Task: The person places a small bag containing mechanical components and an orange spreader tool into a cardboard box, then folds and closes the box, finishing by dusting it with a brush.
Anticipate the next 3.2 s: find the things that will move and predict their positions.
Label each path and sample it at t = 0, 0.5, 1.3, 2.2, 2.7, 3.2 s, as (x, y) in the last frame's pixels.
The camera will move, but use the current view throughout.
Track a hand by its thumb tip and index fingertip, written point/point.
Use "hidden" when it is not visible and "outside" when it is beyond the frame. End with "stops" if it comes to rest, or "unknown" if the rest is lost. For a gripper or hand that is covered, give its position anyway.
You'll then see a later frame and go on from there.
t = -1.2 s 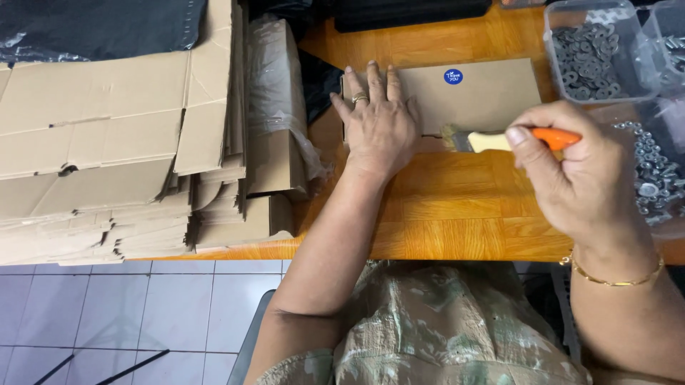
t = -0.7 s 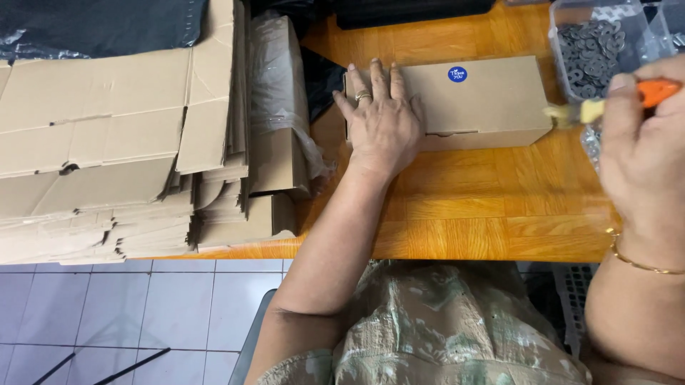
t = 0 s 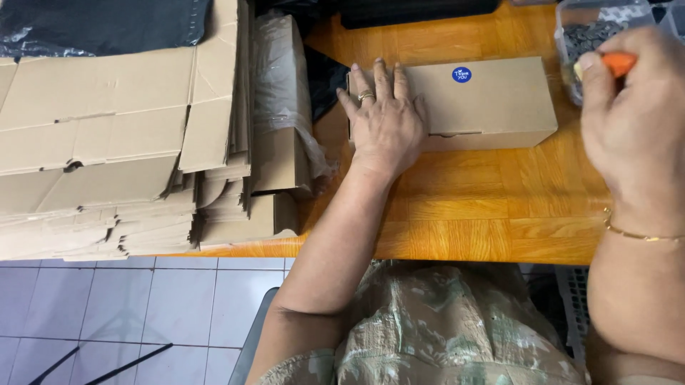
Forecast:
brush with orange and cream handle: (597, 67) (443, 98) (399, 74) (403, 71) (452, 129) (551, 125)
left hand: (418, 98)/(394, 66) (353, 50)/(371, 51) (304, 64)/(337, 45) (307, 62)/(348, 44) (379, 57)/(388, 54) (422, 97)/(392, 67)
right hand: (573, 54)/(592, 59) (453, 87)/(451, 89) (398, 75)/(403, 73) (405, 62)/(410, 61) (454, 125)/(453, 123) (568, 117)/(569, 113)

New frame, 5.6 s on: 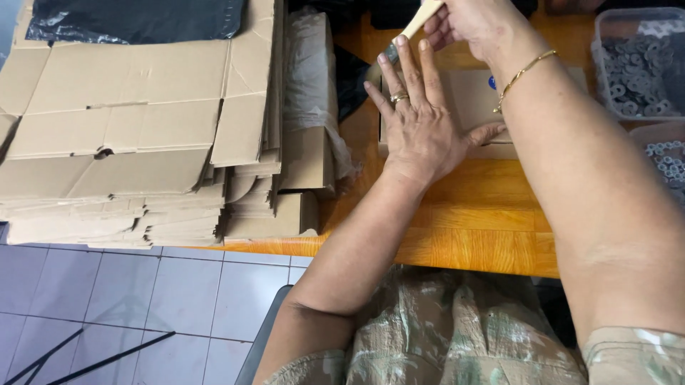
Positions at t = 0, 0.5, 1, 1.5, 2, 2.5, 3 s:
brush with orange and cream handle: (415, 24) (500, 44) (633, 77) (520, 172) (577, 164) (636, 155) (529, 173)
left hand: (504, 129)/(422, 46) (482, 116)/(437, 71) (459, 105)/(436, 74) (448, 78)/(443, 74) (459, 114)/(436, 78) stops

